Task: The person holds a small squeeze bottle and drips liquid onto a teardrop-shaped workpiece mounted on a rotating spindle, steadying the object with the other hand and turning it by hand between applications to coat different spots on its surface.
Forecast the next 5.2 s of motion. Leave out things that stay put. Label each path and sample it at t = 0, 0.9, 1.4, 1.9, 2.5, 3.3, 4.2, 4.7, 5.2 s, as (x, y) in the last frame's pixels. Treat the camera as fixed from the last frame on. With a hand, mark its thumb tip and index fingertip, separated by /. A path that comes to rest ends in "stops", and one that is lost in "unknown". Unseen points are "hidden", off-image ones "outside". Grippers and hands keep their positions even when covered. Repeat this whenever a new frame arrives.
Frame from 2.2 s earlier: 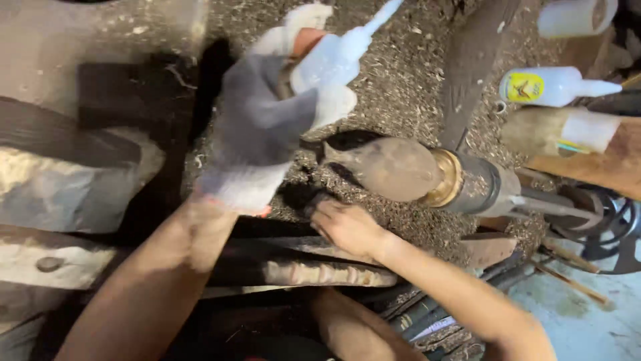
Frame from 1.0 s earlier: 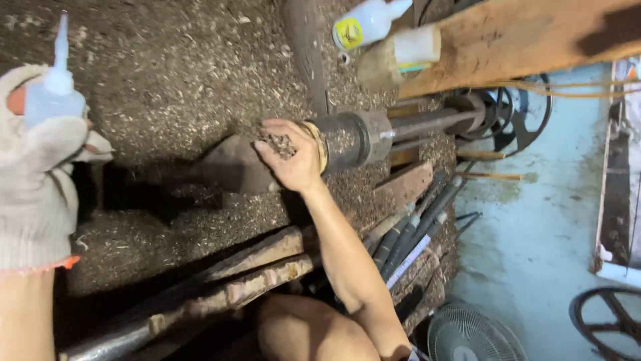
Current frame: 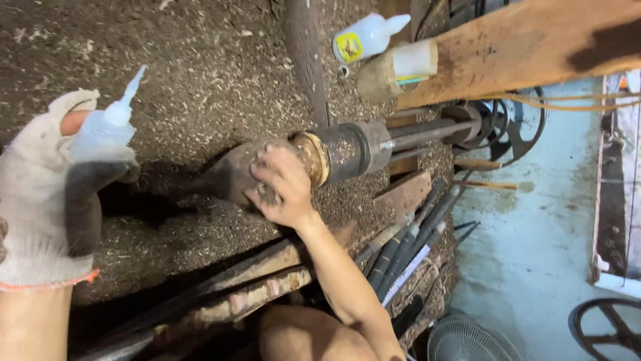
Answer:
small translucent squeeze bottle: (103, 135) (101, 187) (123, 204) (128, 221) (166, 213) (272, 195) (276, 196) (272, 193) (251, 196)
teardrop-shaped wooden workpiece: (245, 172) (256, 176) (250, 173) (281, 174) (270, 171) (274, 171) stops
left hand: (130, 153)/(109, 109) (119, 207)/(88, 163) (134, 224)/(119, 198) (144, 240)/(119, 202) (187, 227)/(152, 186) (289, 203)/(267, 170) (291, 204)/(272, 171) (285, 200)/(268, 164) (267, 204)/(242, 165)
right hand: (253, 178)/(261, 159) (236, 212)/(265, 157) (215, 219)/(211, 206) (285, 217)/(321, 160) (278, 217)/(304, 153) (300, 196)/(329, 157) (315, 223)/(308, 216) (194, 270)/(168, 258) (190, 253)/(176, 246)

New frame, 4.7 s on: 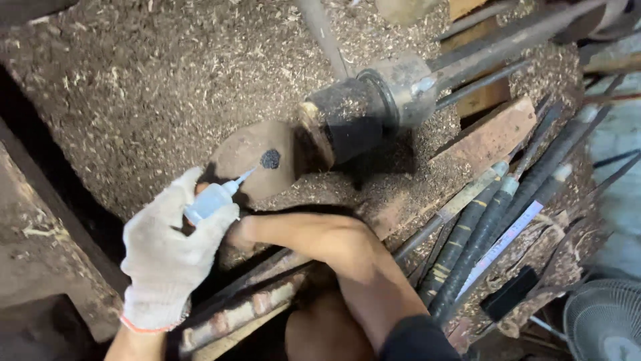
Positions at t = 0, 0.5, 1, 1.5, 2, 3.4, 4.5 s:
small translucent squeeze bottle: (209, 203) (196, 208) (107, 241) (87, 264) (97, 264) (74, 270) (202, 208)
teardrop-shaped wooden workpiece: (252, 160) (252, 160) (252, 160) (238, 175) (236, 177) (240, 168) (248, 166)
black cylindrical lathe chuck on spindle: (346, 120) (346, 120) (346, 120) (340, 129) (339, 132) (335, 127) (339, 124)
left hand: (229, 207)/(200, 170) (216, 213)/(183, 176) (131, 237)/(104, 213) (104, 265)/(85, 244) (106, 268)/(84, 247) (89, 277)/(68, 257) (222, 211)/(191, 177)
right hand: (246, 258)/(225, 249) (237, 244)/(227, 238) (271, 264)/(247, 254) (241, 190)/(245, 167) (225, 193)/(240, 145) (205, 250)/(186, 209) (316, 194)/(340, 155)

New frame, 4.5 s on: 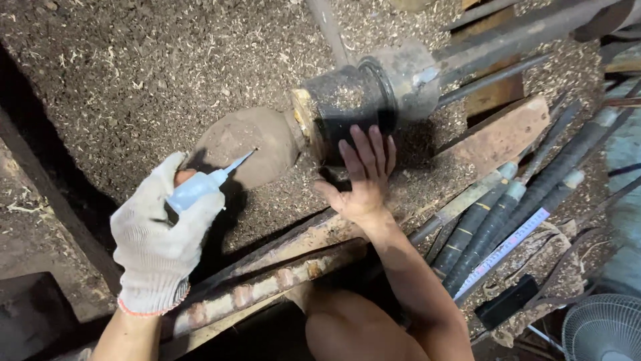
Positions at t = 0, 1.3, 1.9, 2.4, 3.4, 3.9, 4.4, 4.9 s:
small translucent squeeze bottle: (194, 191) (133, 232) (189, 193) (145, 215) (76, 249) (70, 253) (70, 270) (126, 228)
teardrop-shaped wooden workpiece: (245, 149) (247, 148) (247, 148) (247, 148) (229, 155) (239, 152) (240, 151) (246, 149)
left hand: (215, 195)/(185, 158) (153, 228)/(129, 202) (205, 190)/(170, 161) (166, 212)/(139, 183) (45, 257)/(48, 257) (9, 257)/(11, 248) (44, 265)/(37, 240) (137, 240)/(137, 211)
right hand: (317, 183)/(344, 143) (270, 217)/(244, 205) (242, 214)/(235, 201) (259, 249)/(238, 237) (202, 152)/(219, 114) (179, 246)/(177, 207) (217, 240)/(210, 175) (233, 277)/(228, 248)

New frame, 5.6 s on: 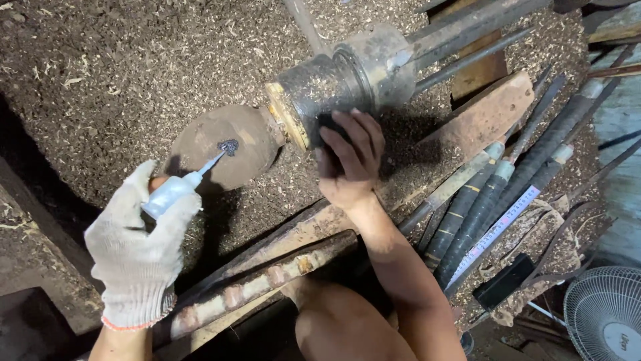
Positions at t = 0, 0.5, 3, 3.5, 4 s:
small translucent squeeze bottle: (169, 196) (185, 200) (233, 191) (242, 196) (249, 198)
left hand: (192, 196)/(155, 161) (209, 196)/(175, 171) (256, 191)/(221, 167) (262, 194)/(229, 174) (266, 193)/(237, 173)
right hand: (320, 146)/(326, 130) (272, 97)/(270, 81) (262, 86)/(281, 89) unknown

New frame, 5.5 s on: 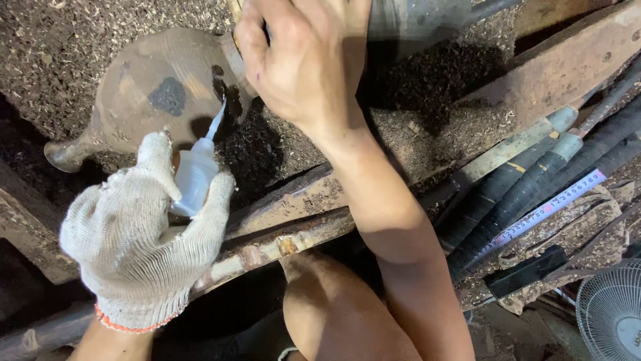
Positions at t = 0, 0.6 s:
small translucent squeeze bottle: (194, 180) (17, 195)
teardrop-shaped wooden workpiece: (168, 92) (161, 82)
black cylindrical lathe chuck on spindle: (325, 25) (323, 5)
left hand: (223, 176)/(173, 147) (52, 214)/outside
right hand: (250, 9)/(253, 14) (239, 105)/(237, 104)

